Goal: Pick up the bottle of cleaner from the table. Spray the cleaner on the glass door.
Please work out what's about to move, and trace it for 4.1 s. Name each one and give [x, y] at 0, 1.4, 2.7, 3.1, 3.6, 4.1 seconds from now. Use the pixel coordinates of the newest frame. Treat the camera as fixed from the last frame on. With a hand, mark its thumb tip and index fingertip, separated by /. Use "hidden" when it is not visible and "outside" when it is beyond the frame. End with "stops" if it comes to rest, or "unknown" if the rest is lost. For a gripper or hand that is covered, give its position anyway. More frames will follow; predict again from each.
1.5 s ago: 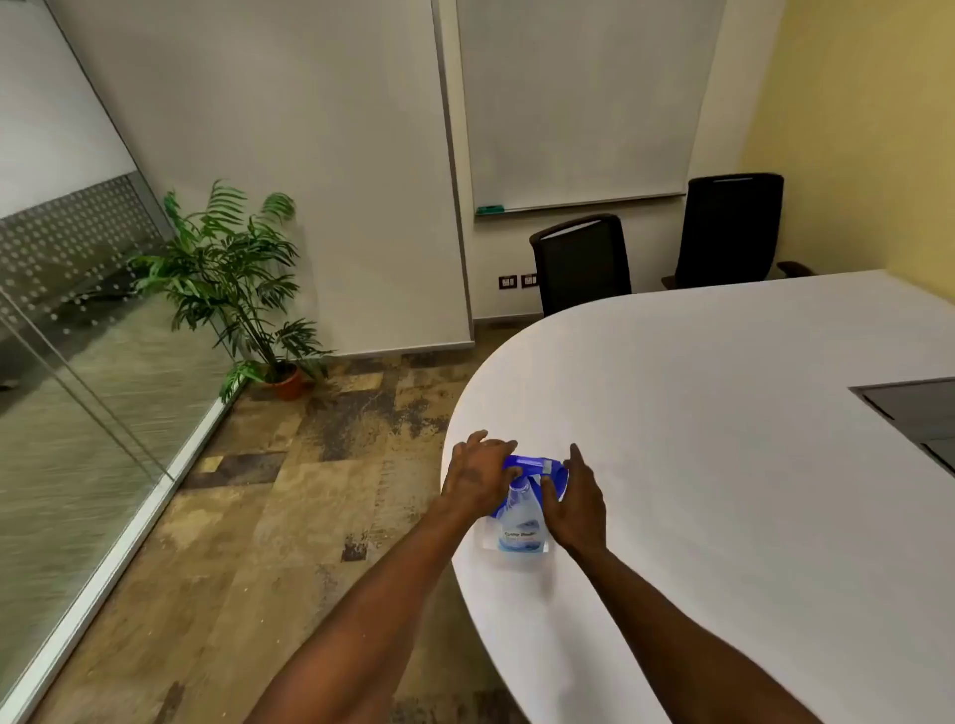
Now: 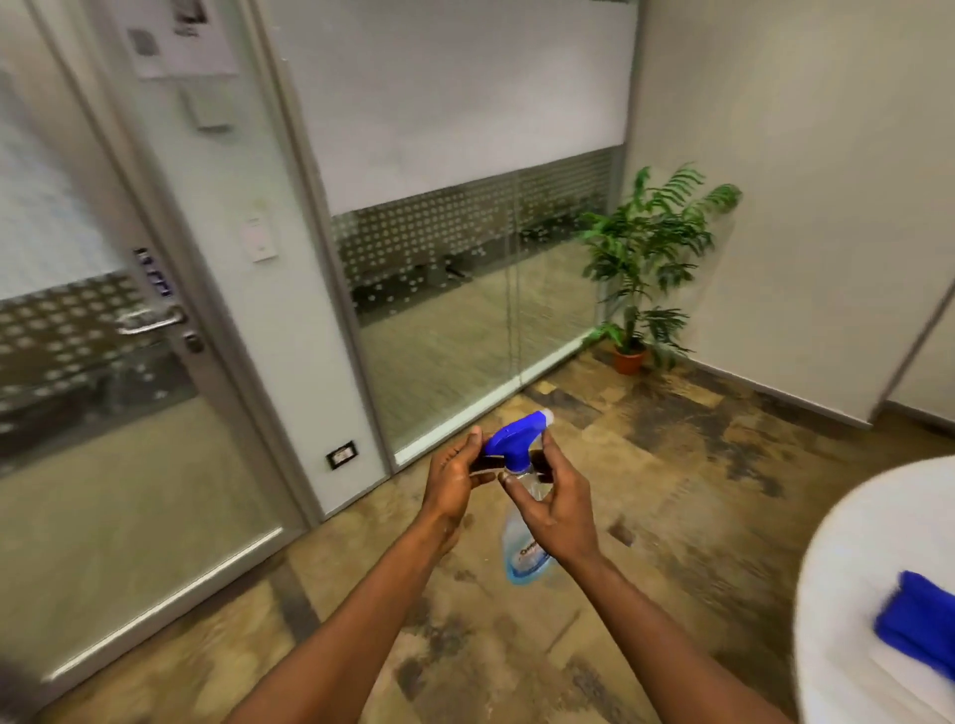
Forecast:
clear spray bottle with blue trigger: [522, 505] outside outside outside outside outside
left hand: [480, 433]/[507, 443] outside/[6, 346] outside outside outside outside
right hand: [503, 475]/[528, 432] outside outside outside outside outside

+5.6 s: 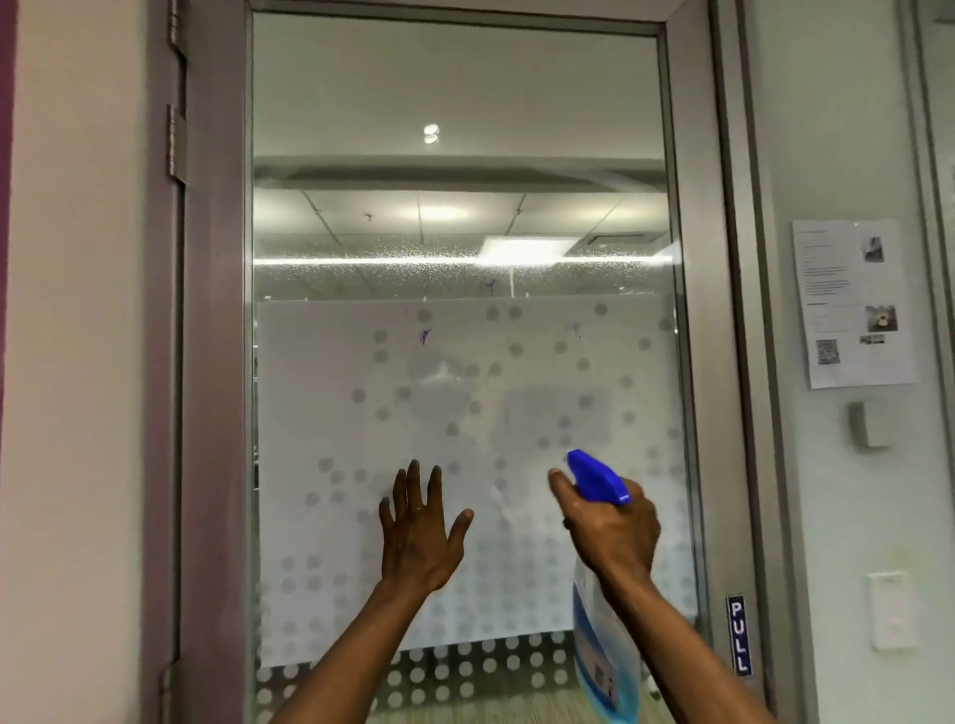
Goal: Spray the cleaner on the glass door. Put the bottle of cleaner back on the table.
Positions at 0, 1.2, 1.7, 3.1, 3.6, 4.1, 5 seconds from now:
clear spray bottle with blue trigger: [603, 594] [662, 663] outside hidden hidden hidden hidden
left hand: [466, 507]/[434, 466] [591, 586]/[566, 560] outside unknown
right hand: [558, 466]/[579, 505] [637, 524]/[643, 516] [823, 626]/[824, 622] unknown

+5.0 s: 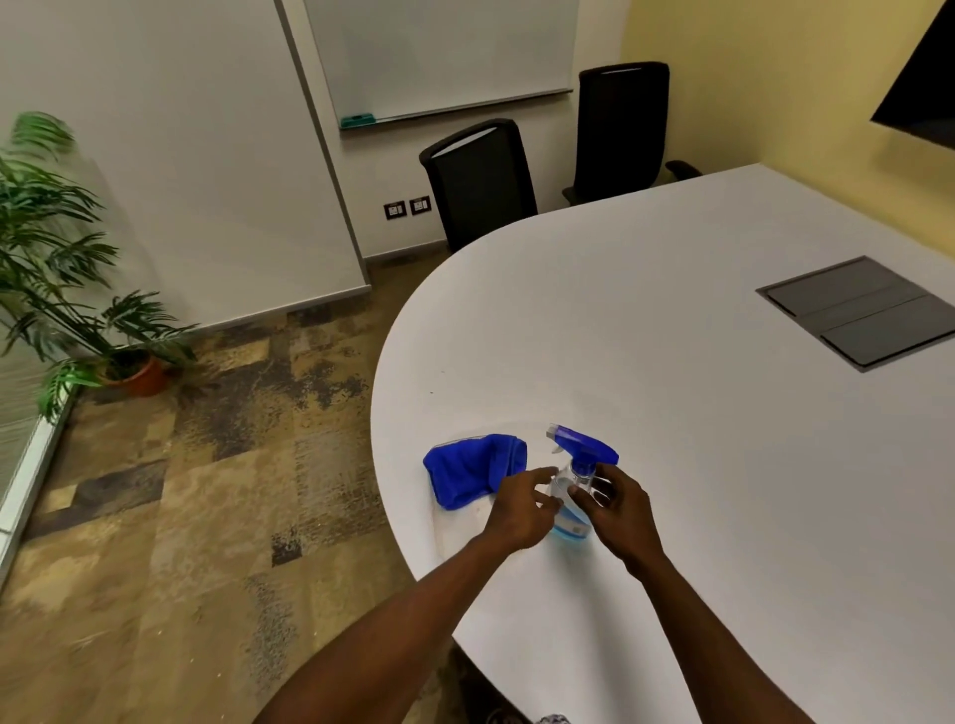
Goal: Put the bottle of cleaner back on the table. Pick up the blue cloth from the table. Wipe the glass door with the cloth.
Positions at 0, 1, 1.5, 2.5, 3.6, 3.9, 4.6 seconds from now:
blue microfiber cloth: [475, 466] [475, 466] [475, 466] [445, 486] outside outside outside
left hand: [560, 503]/[553, 468] [529, 506]/[520, 477] [449, 495]/[445, 472] [442, 507]/[427, 459] outside outside outside
right hand: [569, 492]/[581, 467] [563, 566]/[582, 567] [482, 467]/[503, 416] [449, 445]/[453, 440] [160, 662]/[157, 661] outside outside

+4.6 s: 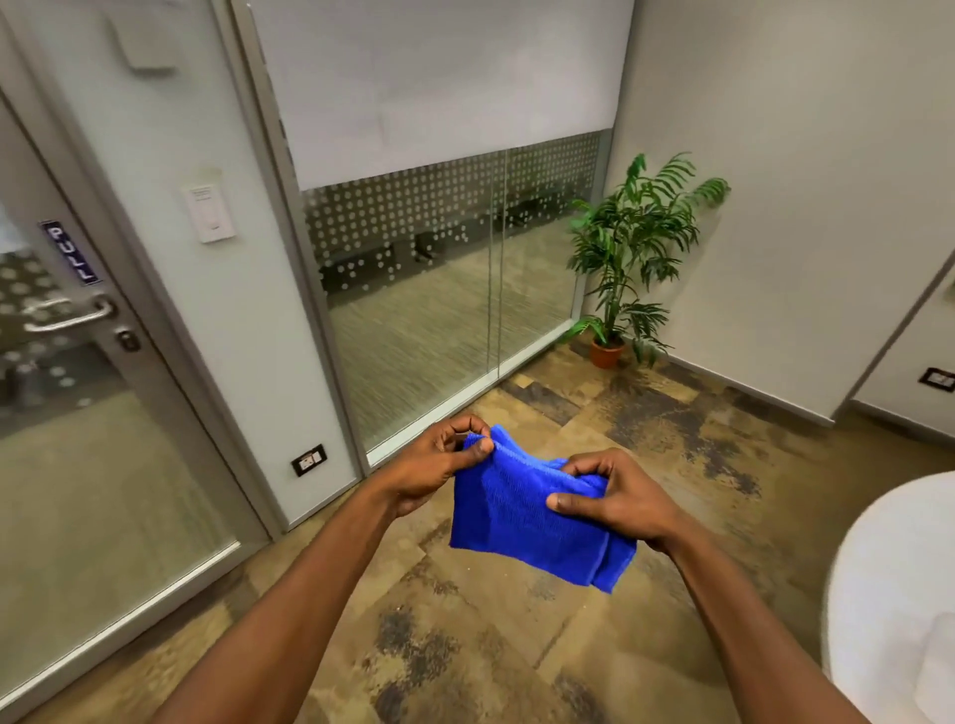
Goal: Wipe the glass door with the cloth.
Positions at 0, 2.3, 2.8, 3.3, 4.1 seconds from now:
blue microfiber cloth: [537, 512] outside outside outside outside
left hand: [494, 445]/[489, 448] outside unknown
right hand: [548, 500]/[558, 501] outside unknown

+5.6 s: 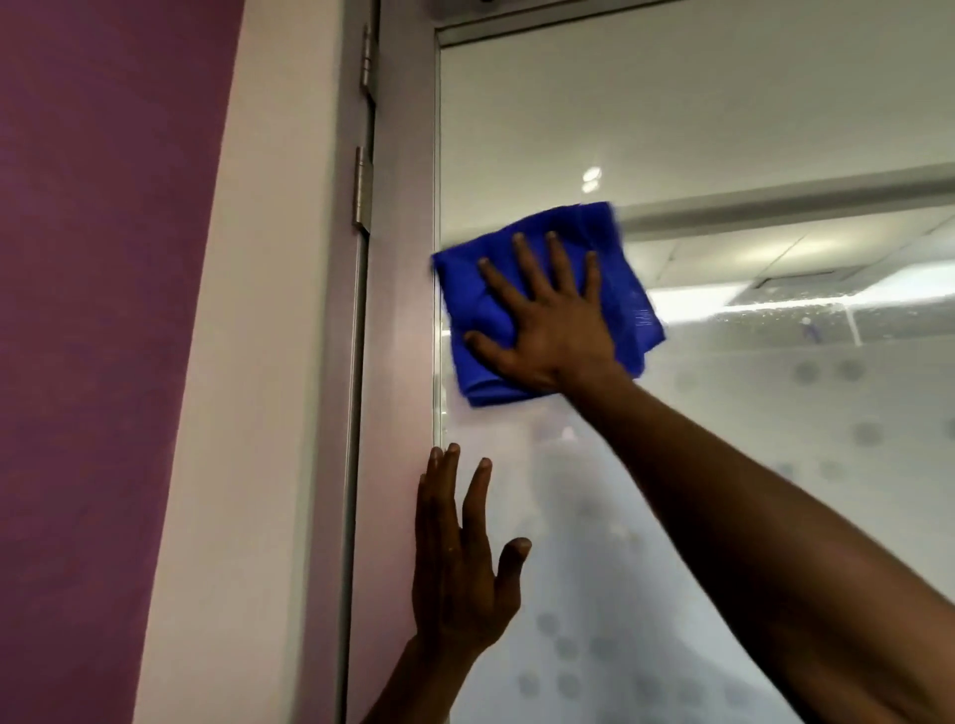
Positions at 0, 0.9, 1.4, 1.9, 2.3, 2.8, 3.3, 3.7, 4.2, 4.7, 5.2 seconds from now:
blue microfiber cloth: [543, 303] [837, 303] outside [865, 384] [932, 258] [901, 290] outside [860, 646] [660, 452] [535, 354] outside
left hand: [519, 522]/[485, 452] [671, 498]/[635, 417] [774, 443]/[722, 367] [784, 441]/[720, 362] [664, 418]/[609, 351] [724, 436]/[679, 360] [738, 462]/[690, 383] [723, 557]/[676, 474] [581, 515]/[534, 450] [515, 528]/[454, 461] [577, 666]/[507, 575]
right hand: [470, 335]/[487, 262] [743, 310]/[789, 241] outside [829, 447]/[782, 357] [826, 241]/[912, 188] [828, 311]/[855, 233] outside [770, 698]/[768, 575] [582, 496]/[593, 402] [467, 390]/[485, 314] outside/[615, 668]

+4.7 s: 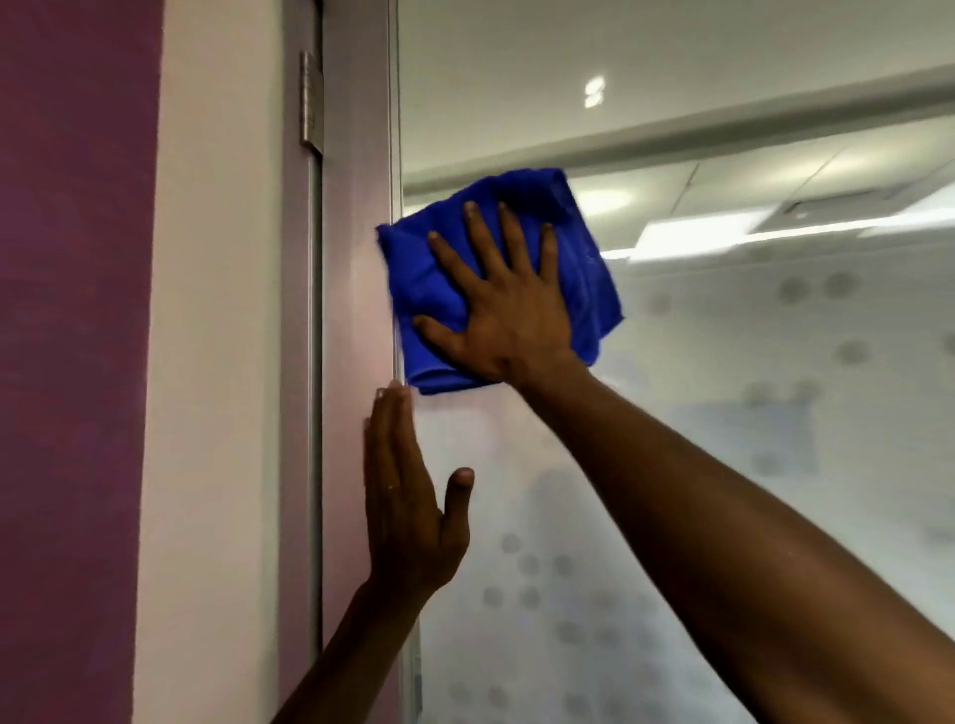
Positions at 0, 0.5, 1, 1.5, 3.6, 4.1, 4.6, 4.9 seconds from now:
blue microfiber cloth: [497, 279] [631, 660] [885, 687] outside hidden outside hidden hidden
left hand: [461, 453]/[406, 390] [525, 581]/[466, 500] [706, 569]/[638, 475] [721, 558]/[639, 464] outside outside unknown
right hand: [423, 319]/[444, 237] [552, 691]/[570, 584] [800, 720]/[802, 603] outside unknown

